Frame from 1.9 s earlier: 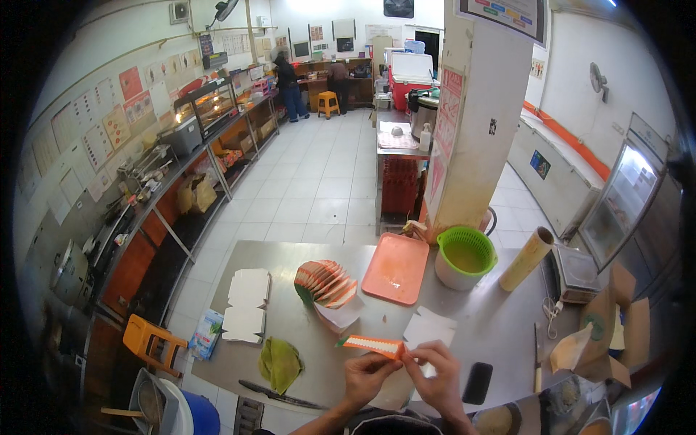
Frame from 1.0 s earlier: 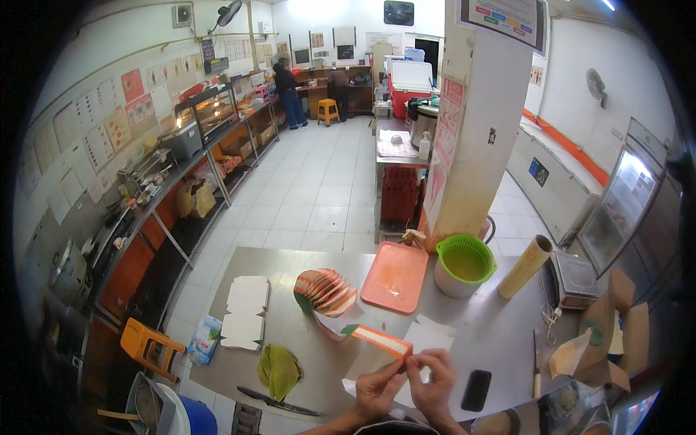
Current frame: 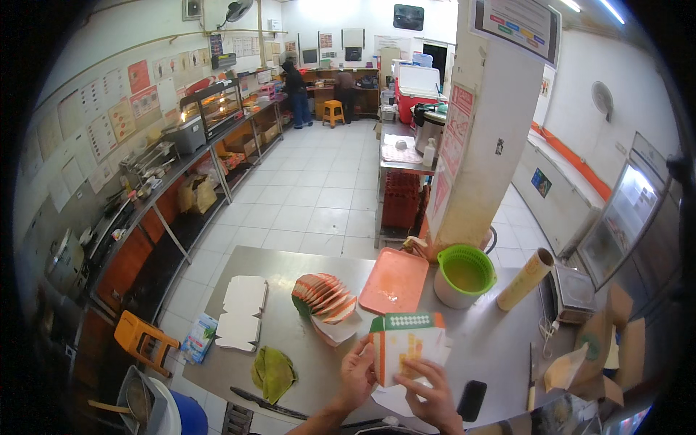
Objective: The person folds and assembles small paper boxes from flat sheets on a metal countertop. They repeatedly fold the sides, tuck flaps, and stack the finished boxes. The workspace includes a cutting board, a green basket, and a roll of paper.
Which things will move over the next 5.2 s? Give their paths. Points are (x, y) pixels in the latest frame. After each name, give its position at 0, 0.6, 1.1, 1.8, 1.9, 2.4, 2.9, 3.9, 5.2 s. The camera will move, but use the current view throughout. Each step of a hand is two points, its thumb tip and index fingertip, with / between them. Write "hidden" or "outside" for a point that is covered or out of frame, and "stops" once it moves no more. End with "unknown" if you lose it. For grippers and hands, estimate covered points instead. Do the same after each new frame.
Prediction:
orange, yellow and green paper box: (407, 346) (410, 338) (332, 368) (333, 389) (329, 386) (327, 372) (351, 341) (334, 360) (356, 350)
left hand: (375, 353)/(383, 342) (416, 387)/(415, 382) (390, 368)/(389, 358) (385, 371)/(387, 363) (383, 371)/(385, 364) (381, 370)/(382, 360) (401, 375)/(402, 364) (390, 377)/(391, 368) (378, 361)/(369, 346)
right hand: (407, 386)/(404, 371) (432, 371)/(426, 374) (404, 372)/(406, 365) (399, 370)/(402, 365) (398, 372)/(401, 366) (391, 380)/(391, 367) (401, 379)/(403, 369) (396, 383)/(392, 370) (386, 377)/(396, 352)

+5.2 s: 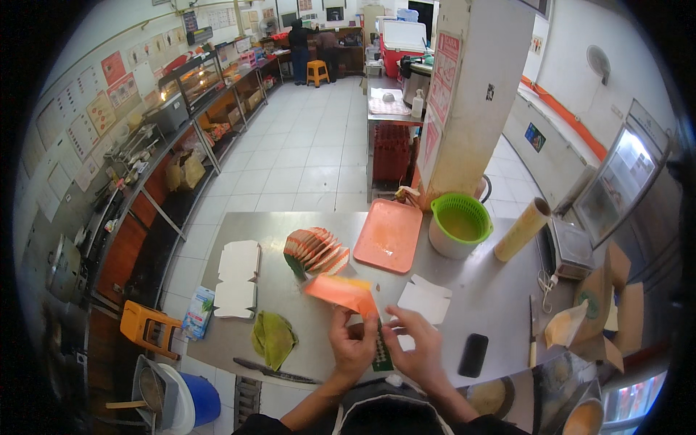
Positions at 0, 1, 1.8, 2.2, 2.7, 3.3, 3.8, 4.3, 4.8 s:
orange, yellow and green paper box: (350, 304) (362, 306) (382, 313) (367, 332) (363, 312) (370, 306) (381, 309) (387, 338) (382, 319)
left hand: (374, 315)/(364, 300) (378, 323)/(378, 310) (390, 339)/(387, 311) (364, 306)/(369, 302) (374, 325)/(374, 317) (371, 326)/(371, 313) (366, 320)/(366, 314) (369, 330)/(369, 327) (395, 360)/(401, 355)
right hand: (383, 332)/(392, 304) (391, 322)/(391, 312) (383, 329)/(391, 304) (383, 331)/(385, 311) (388, 322)/(391, 313) (384, 333)/(382, 318) (452, 360)/(481, 351) (392, 361)/(411, 334) (412, 352)/(408, 339)

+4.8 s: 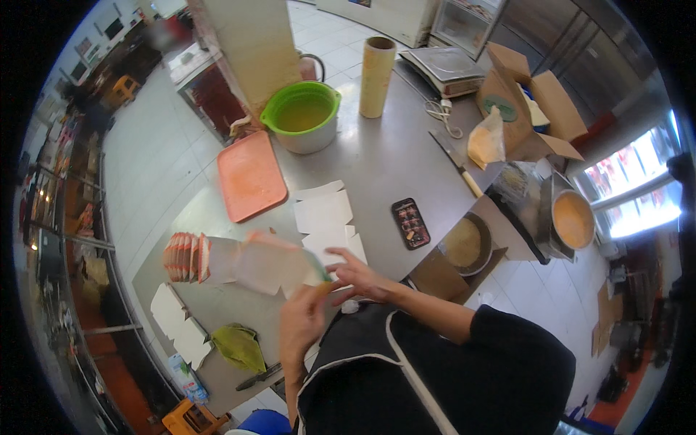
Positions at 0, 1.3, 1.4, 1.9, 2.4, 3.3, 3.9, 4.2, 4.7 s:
orange, yellow and green paper box: (281, 268) (276, 291) (276, 288) (378, 200) (345, 207) (284, 223) (178, 254) (173, 254) hidden
stack of nested folded paper boxes: (200, 259) (200, 259) (200, 259) hidden hidden (302, 186) (226, 232) (202, 258) (198, 263)
left hand: (324, 295)/(326, 286) (236, 281)/(242, 266) (236, 265)/(229, 253) (335, 240)/(338, 224) (387, 256)/(391, 242) (235, 261)/(232, 238) (163, 256)/(156, 247) (173, 263)/(162, 253) (338, 293)/(325, 264)
right hand: (331, 277)/(324, 261) (274, 272)/(273, 273) (285, 288)/(292, 287) (411, 220)/(403, 220) (398, 257)/(437, 209) (328, 281)/(340, 219) (211, 276)/(208, 218) (203, 291)/(197, 235) (357, 269)/(367, 254)

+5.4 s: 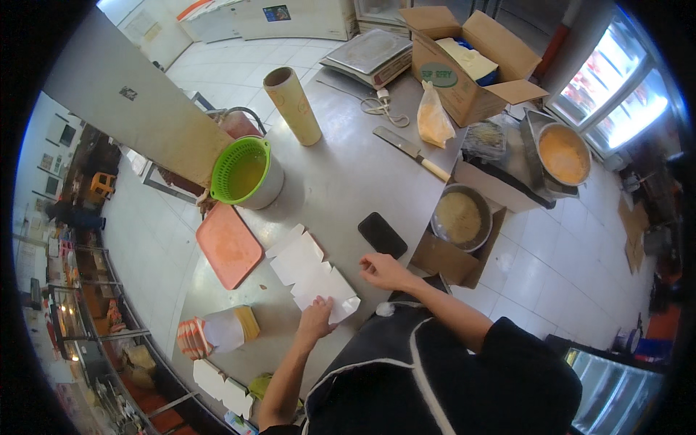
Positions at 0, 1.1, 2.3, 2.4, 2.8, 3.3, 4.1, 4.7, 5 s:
printed paper box blank with white inside: (312, 276) (295, 296) outside outside outside outside (335, 418) outside outside
left hand: (337, 328)/(329, 298) (314, 292)/(312, 293) (330, 434)/outside outside outside outside (369, 421)/(368, 420) (348, 408)/(340, 413) (353, 390)/(344, 395)
right hand: (363, 274)/(364, 264) (368, 294)/(354, 288) outside/(304, 428) outside outside outside (352, 410)/(351, 401) (343, 407)/(337, 411) (342, 393)/(335, 396)

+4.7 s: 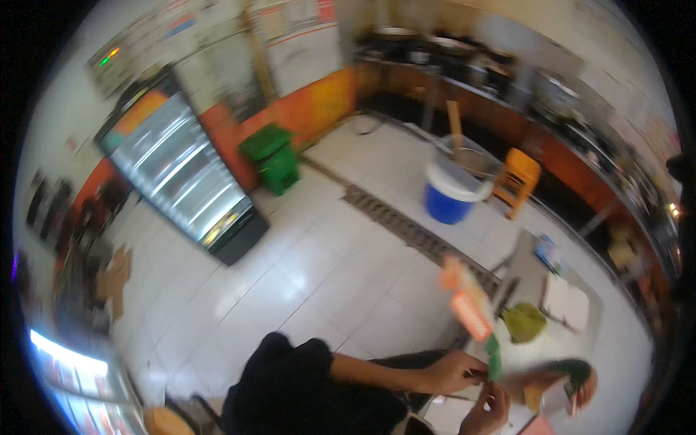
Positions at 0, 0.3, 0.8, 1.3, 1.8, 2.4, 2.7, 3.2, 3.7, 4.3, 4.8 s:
printed paper box blank with white inside: (474, 315) (479, 322) (533, 363) (525, 380) (519, 381) (475, 393) (483, 386) (500, 400) (500, 423) (512, 406) (505, 405)
left hand: (482, 381)/(491, 372) (471, 389)/(479, 383) (479, 412)/(487, 410) (485, 408)/(493, 405) (499, 401)/(508, 396) unknown
right hand: (488, 387)/(494, 382) (484, 401)/(491, 397) (483, 429)/(494, 426) (493, 412)/(514, 408) (488, 430)/(499, 433) (492, 432)/(496, 432) (487, 426)/(495, 426) (473, 418)/(499, 422) (481, 433)/(495, 433) outside outside

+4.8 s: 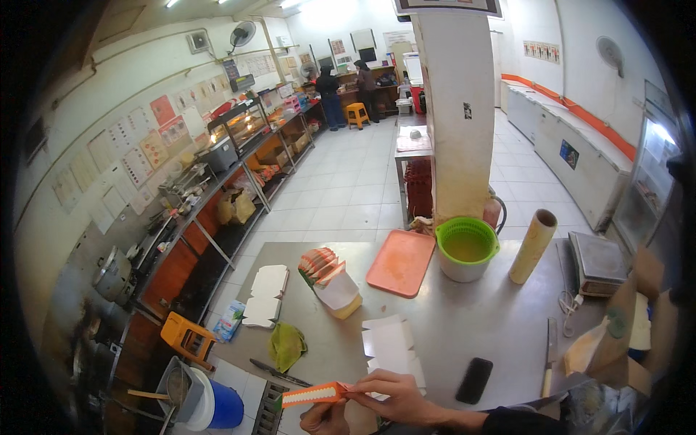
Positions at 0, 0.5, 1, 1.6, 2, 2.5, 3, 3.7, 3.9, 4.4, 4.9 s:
printed paper box blank with white inside: (318, 395) (326, 382) (335, 377) (330, 395) (329, 394) (317, 360) (327, 375) (328, 368) (334, 380) (323, 345) (294, 390)
left hand: (339, 398)/(340, 396) (347, 397)/(345, 383) (336, 387)/(335, 378) (340, 391)/(337, 384) (339, 388)/(339, 381) (326, 385)/(329, 369) (338, 384)/(337, 374) (324, 381)/(326, 374) (321, 381)/(320, 372) (346, 391)/(342, 388) (347, 390)/(341, 386)
right hand: (355, 399)/(349, 388) (354, 392)/(353, 381) (349, 391)/(344, 375) (348, 392)/(348, 382) (350, 391)/(349, 382) (345, 398)/(334, 375) (349, 388)/(346, 374) (346, 394)/(333, 378) (348, 401)/(338, 376) (352, 384)/(347, 385) (356, 388)/(353, 378)

